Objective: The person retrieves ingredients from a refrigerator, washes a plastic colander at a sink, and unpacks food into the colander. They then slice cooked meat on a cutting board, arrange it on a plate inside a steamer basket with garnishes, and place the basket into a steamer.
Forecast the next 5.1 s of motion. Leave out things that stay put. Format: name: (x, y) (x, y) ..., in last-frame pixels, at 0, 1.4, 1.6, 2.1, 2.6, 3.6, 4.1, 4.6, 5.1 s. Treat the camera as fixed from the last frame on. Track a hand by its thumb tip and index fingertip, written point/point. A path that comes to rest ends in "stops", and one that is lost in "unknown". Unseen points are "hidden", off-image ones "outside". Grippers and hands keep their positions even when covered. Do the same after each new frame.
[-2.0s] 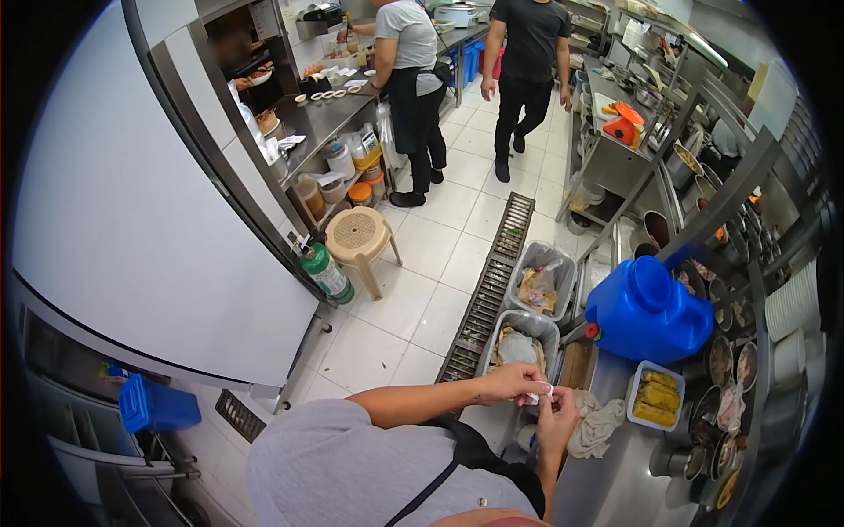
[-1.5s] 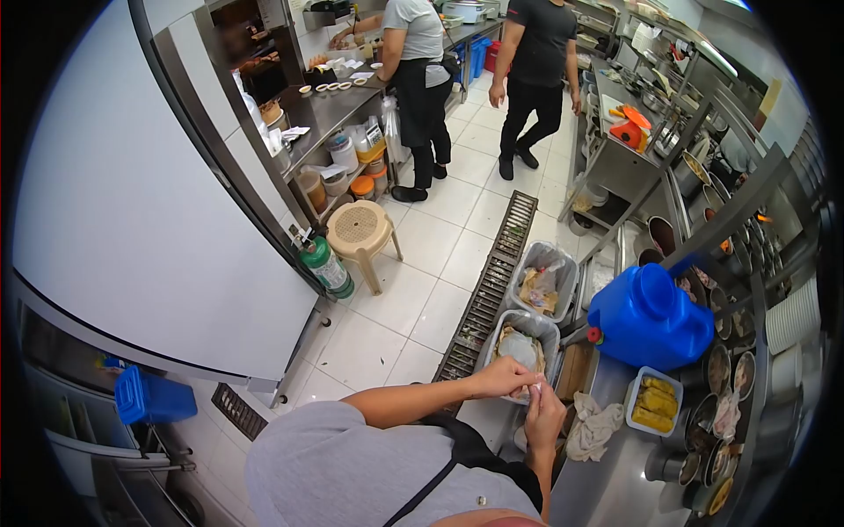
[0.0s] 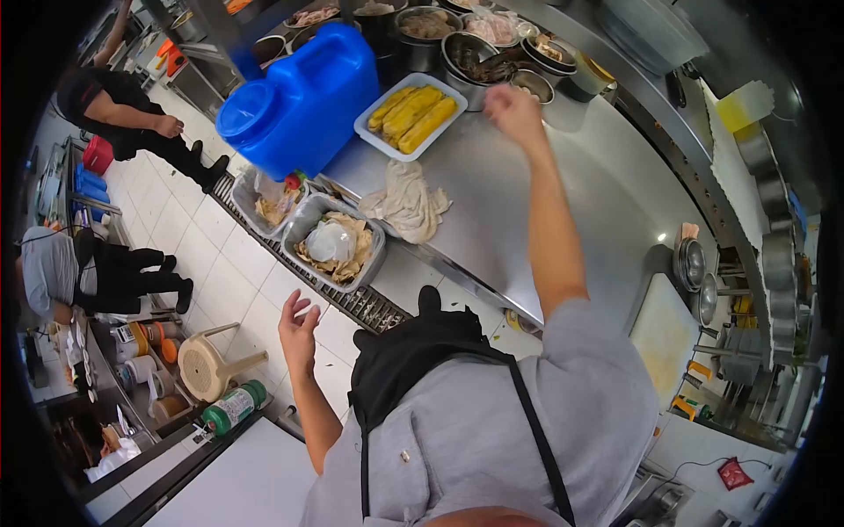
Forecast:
steel bowl of dark seafood: (472, 58) (461, 14) (443, 8) (450, 21) (483, 67) (502, 71) stops
brown meat portion: hidden (472, 67) (456, 70) (467, 78) (612, 211) (663, 352) stops
clear plastic meat wrapper: hidden (472, 67) (456, 70) (467, 78) (612, 211) (663, 352) stops
bamboo steamer basket: hidden hidden hidden hidden hidden hidden (772, 294) (637, 302) (613, 284)
left hand: (317, 307)/(299, 290) outside outside (419, 14)/(425, 19) (447, 51)/(451, 52) (490, 221)/(474, 199) (542, 229)/(540, 209) (648, 286)/(656, 281) (591, 378)/(594, 381)
right hand: (489, 100)/(487, 98) (497, 87)/(496, 86) (465, 72)/(465, 63) (475, 87)/(480, 80) (616, 215)/(623, 227) unknown

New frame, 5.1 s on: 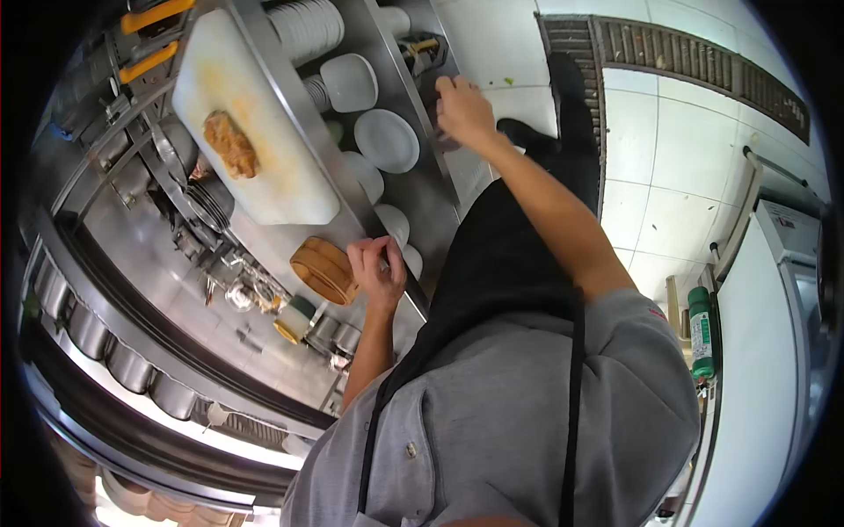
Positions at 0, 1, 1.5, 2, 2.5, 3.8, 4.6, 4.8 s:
brown meat portion: (231, 144) (231, 144) (231, 144) (231, 144) (231, 143) (231, 197) (255, 185) (256, 218)
clear plastic meat wrapper: (231, 144) (231, 144) (231, 144) (231, 144) (231, 143) (231, 197) (255, 185) (256, 218)
small white plate: hidden hidden (370, 239) (316, 283) (325, 285) stops
orange-handled chef's knife: (156, 13) (156, 13) (156, 13) (156, 13) (111, 46) (244, 171) (209, 136) (209, 136)
left hand: (389, 242)/(384, 237) (374, 223)/(366, 227) (363, 307)/(321, 297) (313, 294)/(303, 293) (228, 178)/(232, 178) (205, 224)/(213, 222) (269, 213)/(244, 216) (257, 262)/(244, 272)
right hand: (439, 100)/(442, 92) (359, 100)/(364, 97) (373, 231)/(381, 220) (201, 197)/(207, 193) unknown

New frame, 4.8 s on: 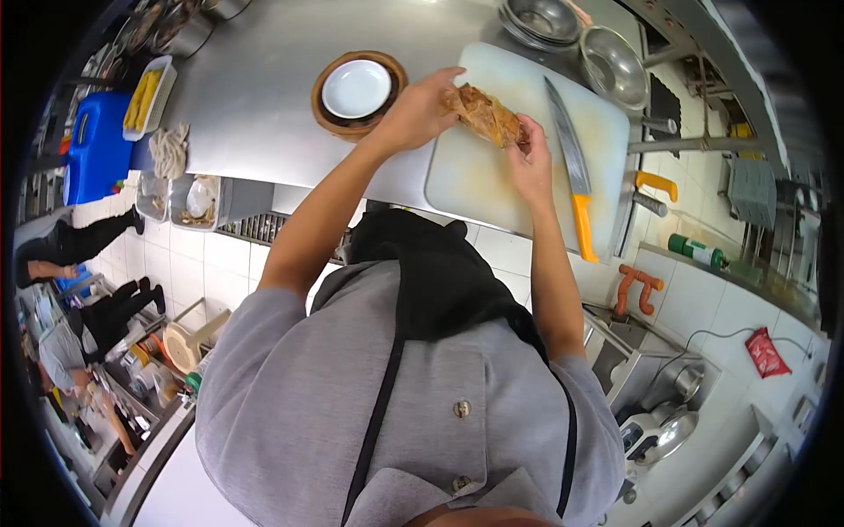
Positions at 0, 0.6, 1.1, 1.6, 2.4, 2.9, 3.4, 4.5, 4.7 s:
brown meat portion: (485, 116) (359, 83) (345, 87) (336, 85) (308, 94) (362, 85) (346, 84) (330, 87) (330, 87)
clear plastic meat wrapper: (485, 116) (360, 76) (337, 79) (289, 85) (217, 123) hidden hidden hidden hidden
off-white cleaning cloth: (169, 150) (169, 150) (169, 150) (169, 150) (169, 150) (169, 150) (169, 150) (153, 149) (138, 148)
left hand: (458, 115)/(461, 72) (318, 88)/(311, 81) (281, 81)/(282, 81) (225, 88)/(229, 87) (194, 143)/(196, 135) (195, 141)/(193, 128) (300, 92)/(301, 84) (146, 154)/(144, 152) (132, 150)/(130, 151)
right hand: (505, 139)/(517, 116) (392, 66)/(391, 72) (399, 60)/(399, 61) (382, 32)/(384, 33) (314, 58)/(310, 46) (388, 68)/(400, 66) (380, 83)/(391, 84) (152, 145)/(151, 146) unknown

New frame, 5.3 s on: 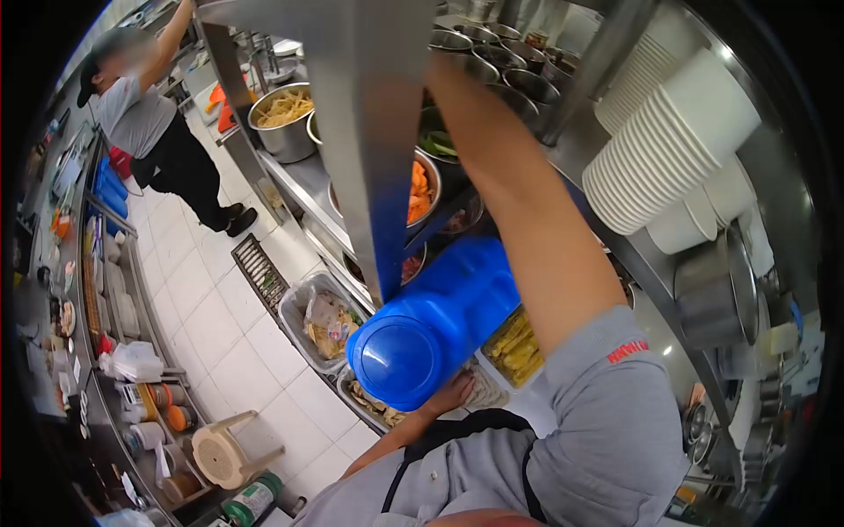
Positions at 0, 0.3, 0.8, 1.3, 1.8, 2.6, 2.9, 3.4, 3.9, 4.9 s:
brown meat portion: (639, 459) (639, 459) (639, 459) (639, 459) (639, 459) (648, 458) (668, 482) (707, 511) (729, 478) (761, 412)
bamboo steamer basket: (632, 459) (632, 459) (632, 459) (632, 459) (632, 459) (639, 460) (662, 485) (703, 511) (725, 478) (759, 413)
small white plate: (632, 465) (632, 465) (632, 465) (632, 465) (632, 465) (637, 466) (660, 491) (701, 515) (725, 481) (759, 413)
off-white cleaning cloth: (485, 387) (485, 387) (485, 391) (495, 401) (495, 401) hidden hidden hidden hidden hidden
green chili strips: hidden hidden hidden (498, 157) (662, 470) (651, 457) (674, 476) (712, 509) (733, 478) (763, 413)
left hand: (473, 383)/(469, 378) (473, 380)/(470, 376) (474, 382)/(469, 378) (468, 379)/(465, 377) (562, 437)/(564, 430) (629, 481)/(631, 475) (653, 505)/(658, 500) (691, 524)/(699, 517) (717, 486)/(722, 480) (753, 416)/(757, 412)
right hand: (390, 89)/(401, 87) (400, 104)/(401, 103) (408, 102)/(399, 96) (548, 158)/(541, 164) (662, 456)/(660, 457) outside outside (705, 524)/(705, 524) (726, 489)/(724, 491) (758, 411)/(757, 410)

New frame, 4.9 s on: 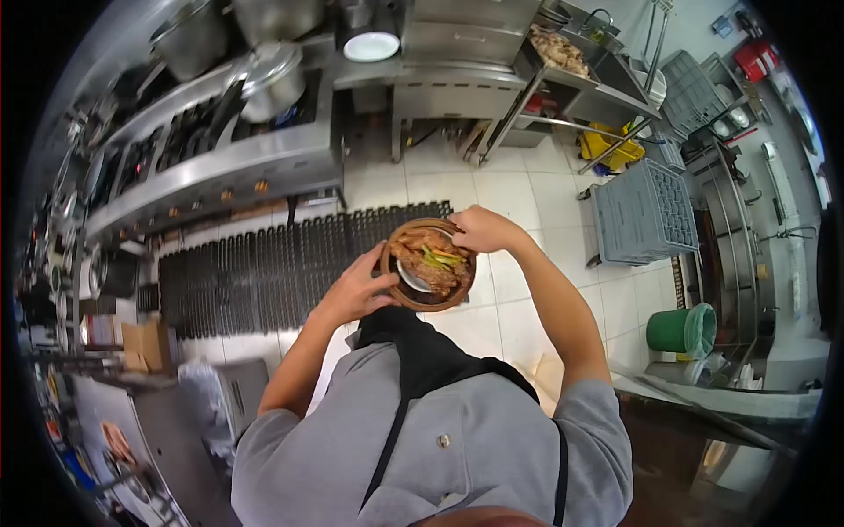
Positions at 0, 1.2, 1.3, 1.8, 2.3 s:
brown meat portion: (430, 260) (530, 38) (512, 43) (490, 25) hidden
bamboo steamer basket: (429, 265) (526, 42) (509, 47) (488, 28) hidden
small white plate: (415, 275) (518, 37) (500, 42) (479, 22) hidden
green chili strips: (440, 258) (536, 39) (517, 43) (493, 25) hidden
steel steamer drawer: (458, 72) (502, 63) (509, 69) (497, 44) (480, 27)
left hand: (394, 301)/(397, 278) (494, 84)/(497, 87) (503, 90)/(506, 92) (491, 62)/(492, 67) (480, 40)/(481, 42)
right hand: (457, 237)/(459, 231) (541, 48)/(544, 55) (522, 52)/(527, 60) (563, 71)/(558, 73) (570, 200)/(574, 205)

